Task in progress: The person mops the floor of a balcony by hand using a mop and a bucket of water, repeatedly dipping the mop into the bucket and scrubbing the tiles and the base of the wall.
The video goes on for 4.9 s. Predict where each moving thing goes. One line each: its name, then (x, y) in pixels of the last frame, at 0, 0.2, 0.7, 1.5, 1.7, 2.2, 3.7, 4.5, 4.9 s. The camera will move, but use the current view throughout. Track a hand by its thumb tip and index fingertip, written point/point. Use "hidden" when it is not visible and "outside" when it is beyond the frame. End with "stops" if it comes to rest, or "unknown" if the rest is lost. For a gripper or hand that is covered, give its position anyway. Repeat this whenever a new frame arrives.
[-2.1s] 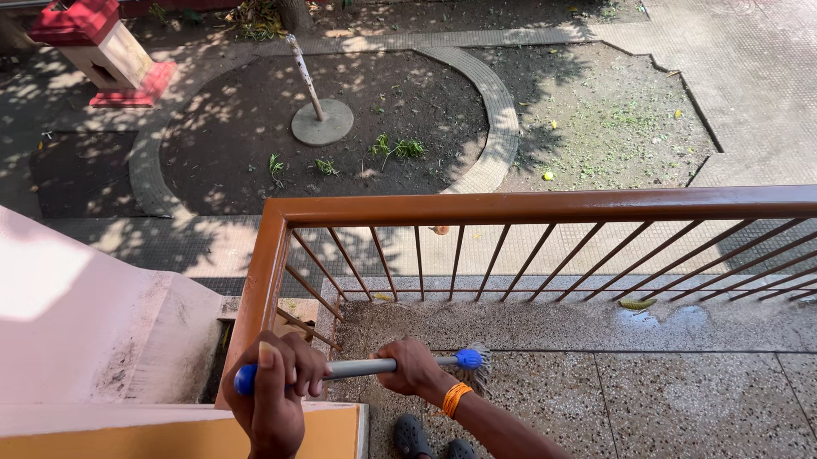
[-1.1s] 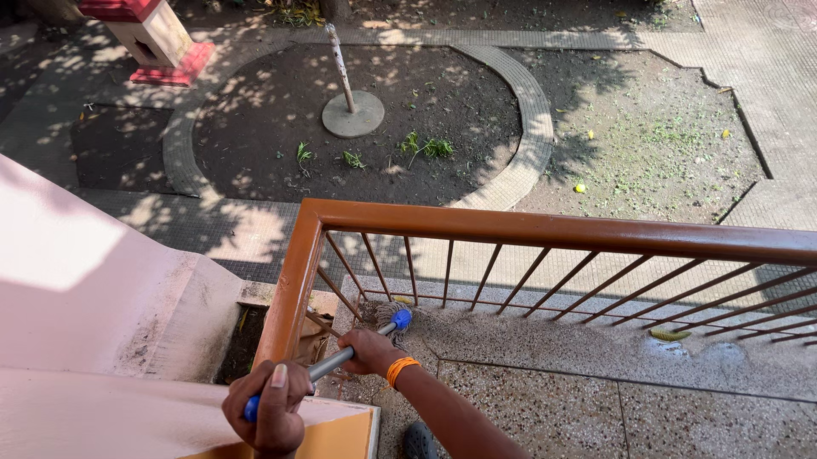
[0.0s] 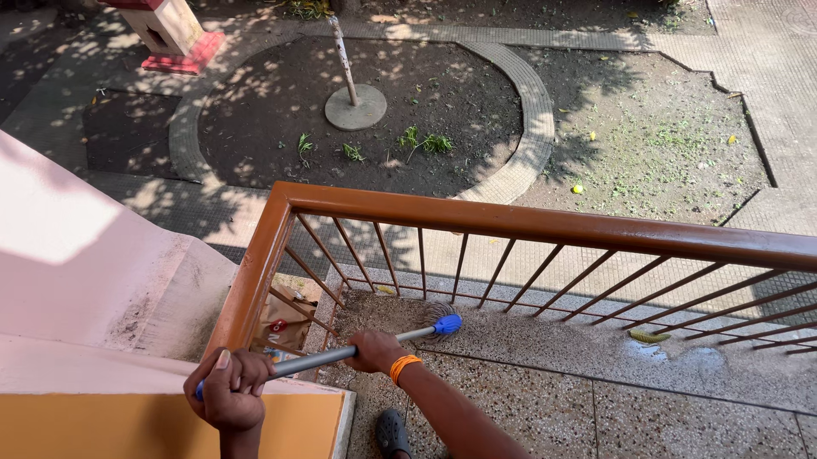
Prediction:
grey-handled string mop with blue fittings: (345, 353) (377, 361) (400, 348) (319, 359) (304, 363) (341, 376) (351, 362) (362, 370) (419, 366)
left hand: (221, 357)/(230, 386) (259, 361)/(267, 387) (302, 333)/(311, 369) (221, 363)/(229, 404) (166, 358)/(172, 401) (195, 359)/(204, 396) (341, 379)/(344, 404) (243, 363)/(253, 407) (320, 351)/(326, 385)
right hand: (346, 358)/(356, 357) (379, 366)/(388, 362) (402, 346)/(398, 348) (320, 361)/(326, 357) (307, 367)/(317, 362) (346, 378)/(357, 381) (343, 362)/(346, 353) (354, 373)/(371, 369) (415, 370)/(427, 368)

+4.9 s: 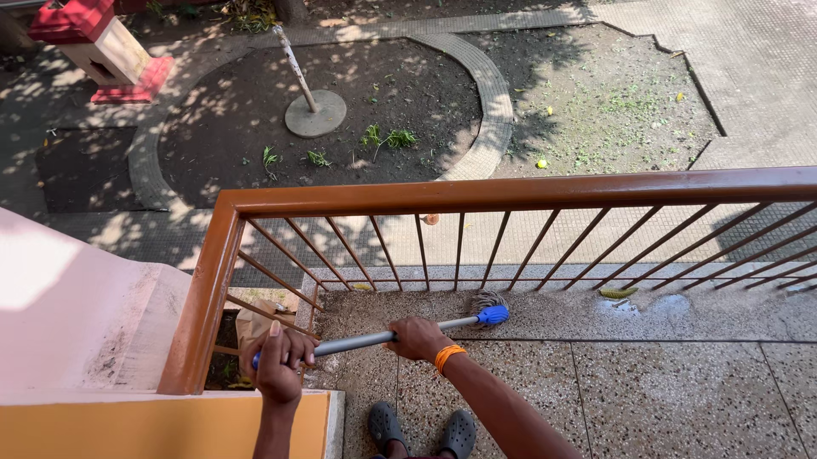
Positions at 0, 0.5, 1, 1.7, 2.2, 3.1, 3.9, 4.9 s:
grey-handled string mop with blue fittings: (382, 337) (393, 328) (356, 332) (288, 352) (290, 346) (424, 341) (351, 325) (314, 328)
left hand: (271, 329)/(283, 361) (289, 312)/(302, 352) (311, 336)/(315, 385) (199, 368)/(218, 404) (160, 348)/(175, 392) (333, 330)/(341, 361) (257, 299)/(260, 361) (215, 300)/(216, 320)
right hand: (385, 345)/(397, 342) (386, 325)/(405, 342) (338, 324)/(354, 337) (293, 357)/(298, 351) (297, 357)/(307, 352) (430, 347)/(435, 346) (339, 313)/(361, 340) (320, 339)/(328, 340)

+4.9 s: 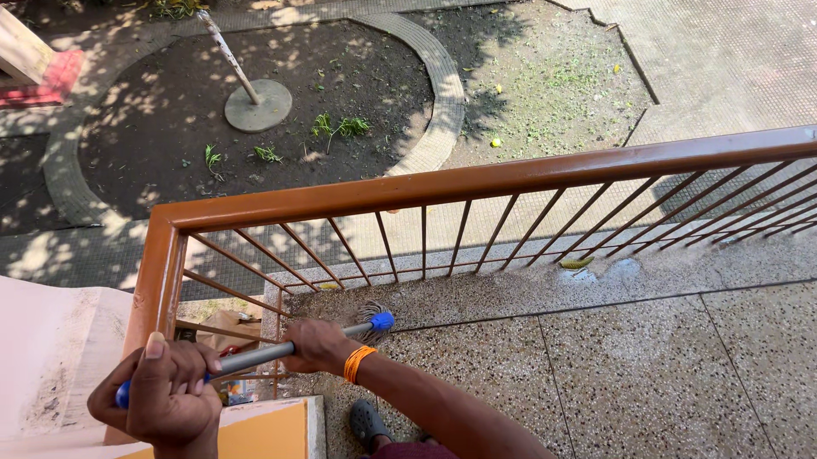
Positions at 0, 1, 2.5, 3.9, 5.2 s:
grey-handled string mop with blue fittings: (277, 351) (357, 356) (287, 363) (324, 359) (275, 332)
left hand: (152, 342)/(156, 364) (236, 367)/(248, 409) (156, 386)/(172, 432) (240, 403)/(256, 446) (110, 300)/(115, 344)
right hand: (285, 357)/(294, 356) (367, 351)/(364, 354) (297, 367)/(309, 363) (308, 336)/(330, 348) (278, 341)/(288, 343)

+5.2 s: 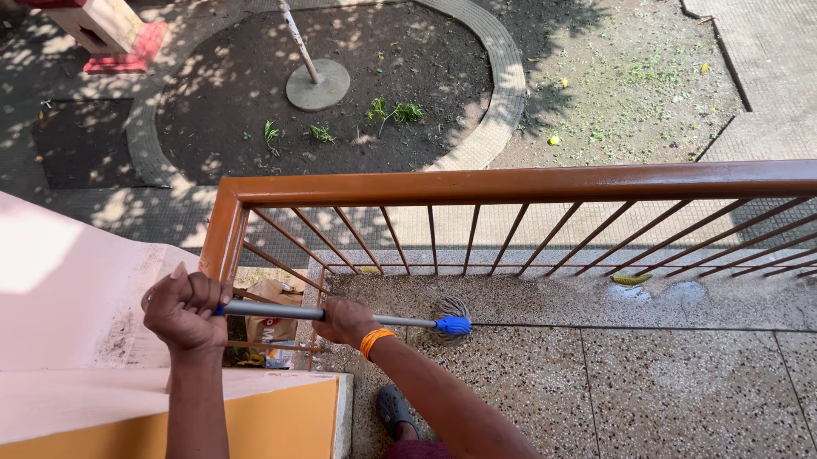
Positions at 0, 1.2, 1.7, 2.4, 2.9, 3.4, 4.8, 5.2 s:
grey-handled string mop with blue fittings: (315, 314) (345, 327) (309, 328) (322, 352) (369, 382) (349, 410) (250, 445) (255, 445)
left hand: (174, 269)/(175, 310) (283, 318)/(283, 353) (278, 344)/(288, 359) (227, 347)/(231, 387) (258, 371)/(261, 411) (236, 420)/outside outside outside
right hand: (317, 321)/(325, 324) (354, 320)/(359, 320) (300, 328)/(305, 327) (327, 345)/(336, 354) (373, 370)/(382, 381) (361, 381)/(368, 393) (268, 417)/(276, 413) (264, 426)/(273, 418)

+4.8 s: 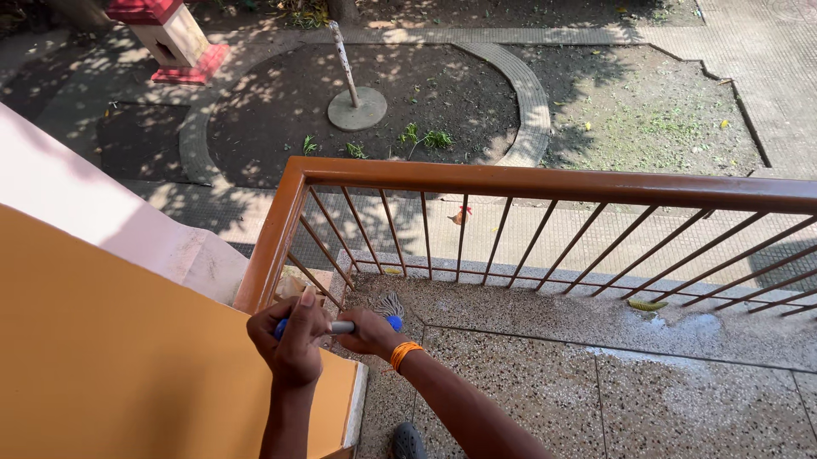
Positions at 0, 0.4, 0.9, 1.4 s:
grey-handled string mop with blue fittings: (342, 328) (345, 330) (412, 347) (419, 330)
left hand: (306, 293)/(309, 333) (255, 277)/(261, 324) (322, 295)/(322, 327) (334, 259)/(333, 303)
right hand: (339, 336)/(344, 336) (337, 340)/(343, 339) (406, 357)/(414, 362) (413, 336)/(421, 349)

